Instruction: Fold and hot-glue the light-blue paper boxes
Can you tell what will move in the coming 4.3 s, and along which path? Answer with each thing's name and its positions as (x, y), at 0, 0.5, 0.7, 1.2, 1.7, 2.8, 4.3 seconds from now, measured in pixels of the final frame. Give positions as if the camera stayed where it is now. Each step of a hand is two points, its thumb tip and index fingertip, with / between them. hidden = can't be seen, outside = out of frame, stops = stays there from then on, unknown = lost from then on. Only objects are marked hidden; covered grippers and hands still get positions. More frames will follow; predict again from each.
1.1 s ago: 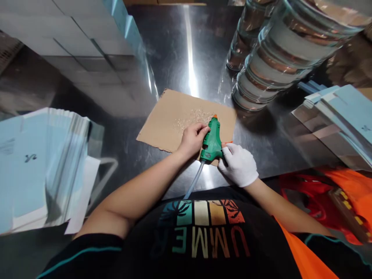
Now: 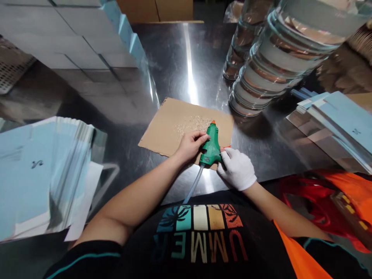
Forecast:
left hand: (210, 136)/(208, 139) (205, 135)/(203, 140) (205, 136)/(204, 140) (210, 137)/(208, 139) (218, 156)/(215, 141) (219, 156)/(219, 139) (209, 143)/(204, 135)

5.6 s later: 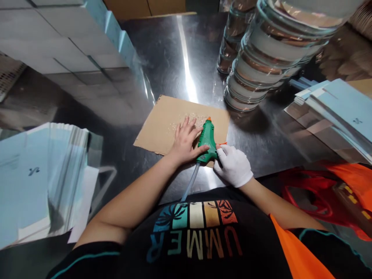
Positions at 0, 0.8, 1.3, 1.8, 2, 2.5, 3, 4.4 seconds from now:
green hot glue gun: (207, 143) (209, 149) (206, 144) (210, 142) (207, 140) (198, 148) stops
left hand: (209, 148)/(202, 130) (208, 141)/(206, 125) (184, 120)/(177, 127) (121, 134)/(110, 138) (5, 152)/outside (187, 144)/(187, 143) (201, 126)/(199, 129) (203, 124)/(199, 124)
right hand: (216, 158)/(215, 147) (213, 162)/(215, 155) (217, 158)/(215, 150) (214, 153)/(219, 150) (212, 151)/(216, 148) (204, 172)/(198, 164) stops

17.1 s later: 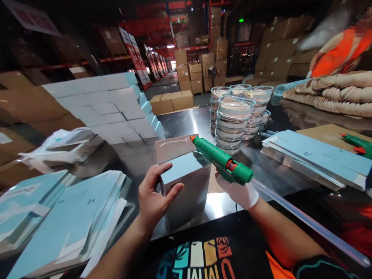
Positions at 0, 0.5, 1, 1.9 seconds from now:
light-blue paper box: (185, 184) (185, 189) (198, 191) (194, 186)
left hand: (180, 181)/(171, 166) (165, 173)/(164, 163) (186, 180)/(185, 171) (191, 187)/(190, 164)

